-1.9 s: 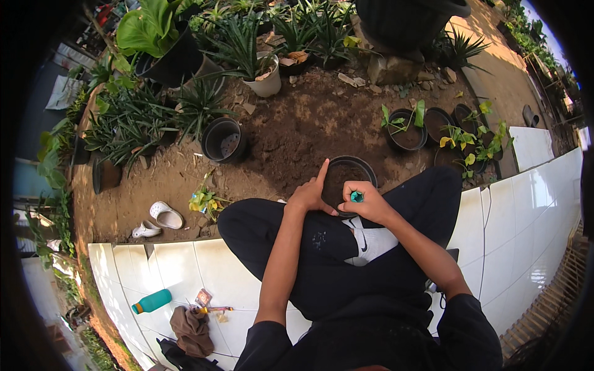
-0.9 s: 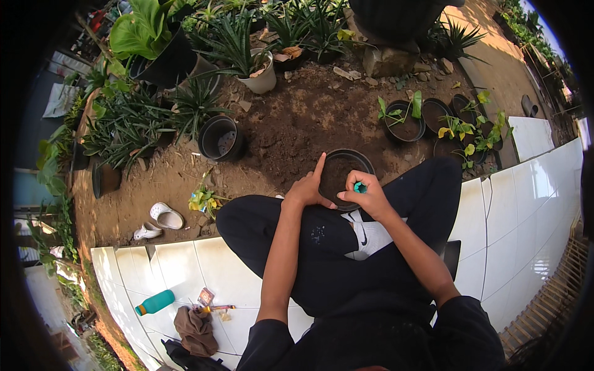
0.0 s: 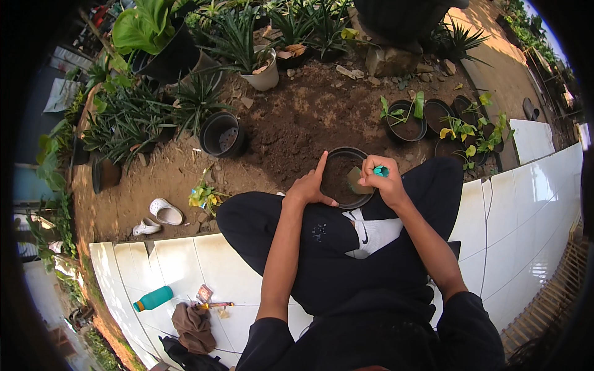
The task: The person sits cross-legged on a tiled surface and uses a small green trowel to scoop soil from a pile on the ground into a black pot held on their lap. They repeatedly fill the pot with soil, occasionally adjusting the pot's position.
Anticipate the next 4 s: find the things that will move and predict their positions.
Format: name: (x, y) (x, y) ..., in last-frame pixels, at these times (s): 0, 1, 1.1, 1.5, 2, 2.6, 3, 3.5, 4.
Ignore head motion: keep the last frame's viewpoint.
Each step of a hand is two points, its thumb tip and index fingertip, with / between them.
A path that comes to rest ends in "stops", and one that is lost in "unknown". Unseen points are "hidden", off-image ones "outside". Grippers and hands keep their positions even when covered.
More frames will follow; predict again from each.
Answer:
small green trowel: (370, 175) (344, 204) (343, 202) (342, 202) (339, 201) (342, 203) (346, 198) (344, 196) (332, 203)
left hand: (334, 207)/(324, 152) (328, 208)/(323, 151) (328, 208)/(323, 151) (328, 208)/(323, 151) (327, 204)/(323, 151) (328, 206)/(323, 151) (329, 209)/(323, 151) (328, 209)/(323, 152) (325, 198)/(322, 151)
right hand: (362, 181)/(374, 179) (342, 222)/(347, 219) (342, 220)/(346, 217) (342, 221)/(346, 217) (335, 217)/(341, 213) (339, 220)/(344, 215) (339, 210)/(345, 204) (333, 209)/(343, 202) (321, 219)/(329, 212)

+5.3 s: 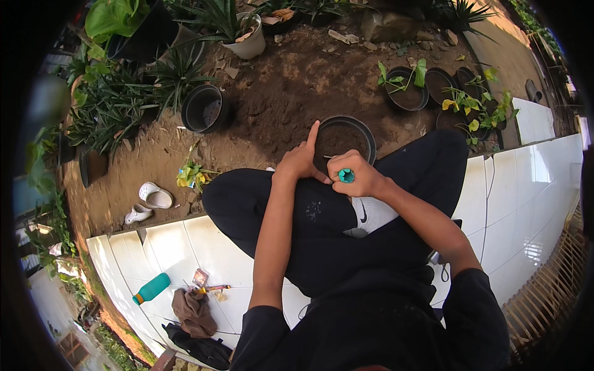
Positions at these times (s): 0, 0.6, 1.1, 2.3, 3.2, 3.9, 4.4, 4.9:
small green trowel: (343, 173) (337, 172) (358, 151) (365, 146) (365, 150) (360, 151) (364, 152) (353, 160)
right hand: (337, 186)/(346, 180) (335, 193)/(340, 188) (354, 164)/(363, 159) (369, 150)/(376, 149) (369, 148)/(376, 153) (348, 160)/(359, 158) (350, 152)/(363, 157) (334, 166)/(349, 170)

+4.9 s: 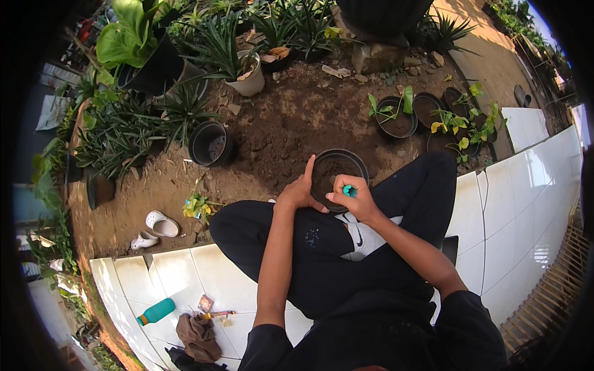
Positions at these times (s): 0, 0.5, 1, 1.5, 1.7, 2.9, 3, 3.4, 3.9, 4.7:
small green trowel: (346, 189) (347, 188) (346, 191) (344, 189) (350, 177) (352, 175) (351, 176) (343, 187) (329, 191) (353, 170)
right hand: (330, 195)/(344, 198) (329, 195)/(343, 197) (330, 196)/(342, 198) (331, 197)/(343, 198) (340, 181)/(350, 184) (342, 179)/(355, 180) (342, 180)/(354, 181) (332, 199)/(343, 195) (323, 209)/(332, 203) (361, 143)/(353, 154)

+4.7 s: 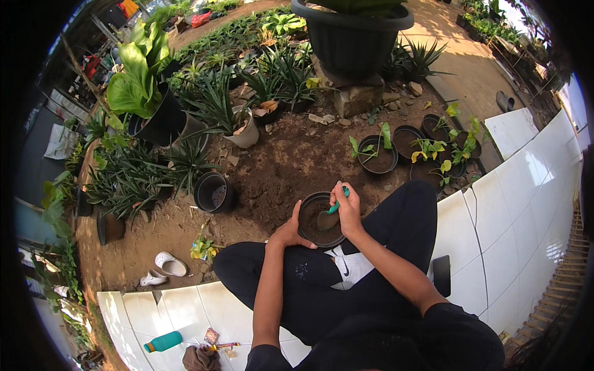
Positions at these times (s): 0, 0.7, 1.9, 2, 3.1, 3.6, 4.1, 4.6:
small green trowel: (333, 209) (320, 214) (326, 217) (325, 217) (324, 216) (322, 218) (326, 219) (328, 221)
right hand: (337, 184)/(333, 195) (316, 202)/(323, 217) (326, 202)/(331, 217) (326, 202)/(331, 216) (319, 202)/(327, 217) (316, 207)/(329, 218) (316, 222)/(327, 226) (324, 206)/(331, 218)

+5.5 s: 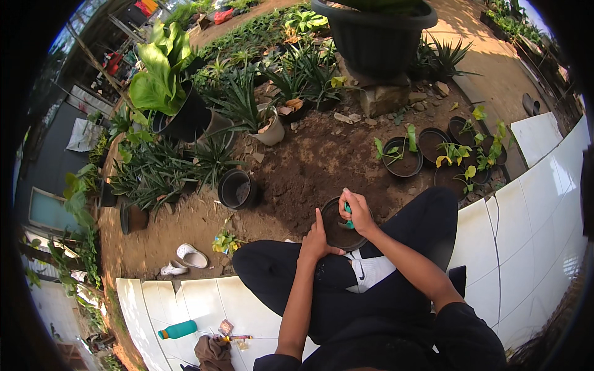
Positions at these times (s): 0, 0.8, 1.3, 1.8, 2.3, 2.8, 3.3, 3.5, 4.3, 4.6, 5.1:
small green trowel: (348, 217) (342, 217) (345, 220) (348, 222) (349, 222) (346, 218) (347, 217) (347, 210) (346, 203) (346, 209) (343, 214)
right hand: (346, 190)/(343, 209) (337, 192)/(339, 207) (340, 207)/(344, 219) (344, 209)/(347, 221) (346, 208)/(347, 220) (350, 208)/(349, 221) (345, 204)/(347, 217) (348, 194)/(345, 205) (347, 178)/(355, 193) (344, 185)/(352, 199) (330, 207)/(339, 217)

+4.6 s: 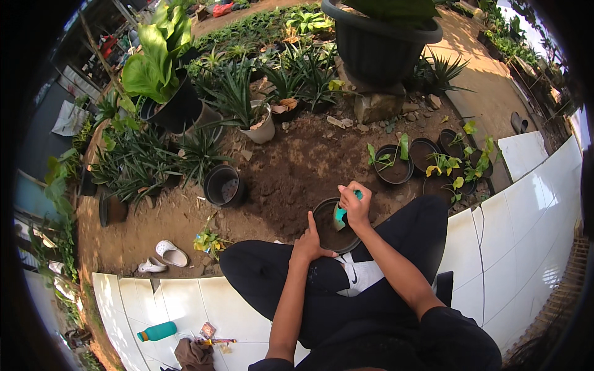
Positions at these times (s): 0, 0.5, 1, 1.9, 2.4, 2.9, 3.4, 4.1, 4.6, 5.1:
small green trowel: (343, 211) (339, 215) (331, 211) (340, 206) (339, 210) (343, 217) (345, 220) (341, 216) (339, 219) (337, 223)
right hand: (342, 187)/(349, 201) (326, 207)/(335, 218) (317, 211)/(327, 215) (331, 183)/(336, 193) (325, 204)/(332, 216) (332, 206)/(339, 219) (335, 207)/(342, 218) (328, 215)/(338, 221) (327, 224)/(336, 226) (327, 229)/(337, 230)

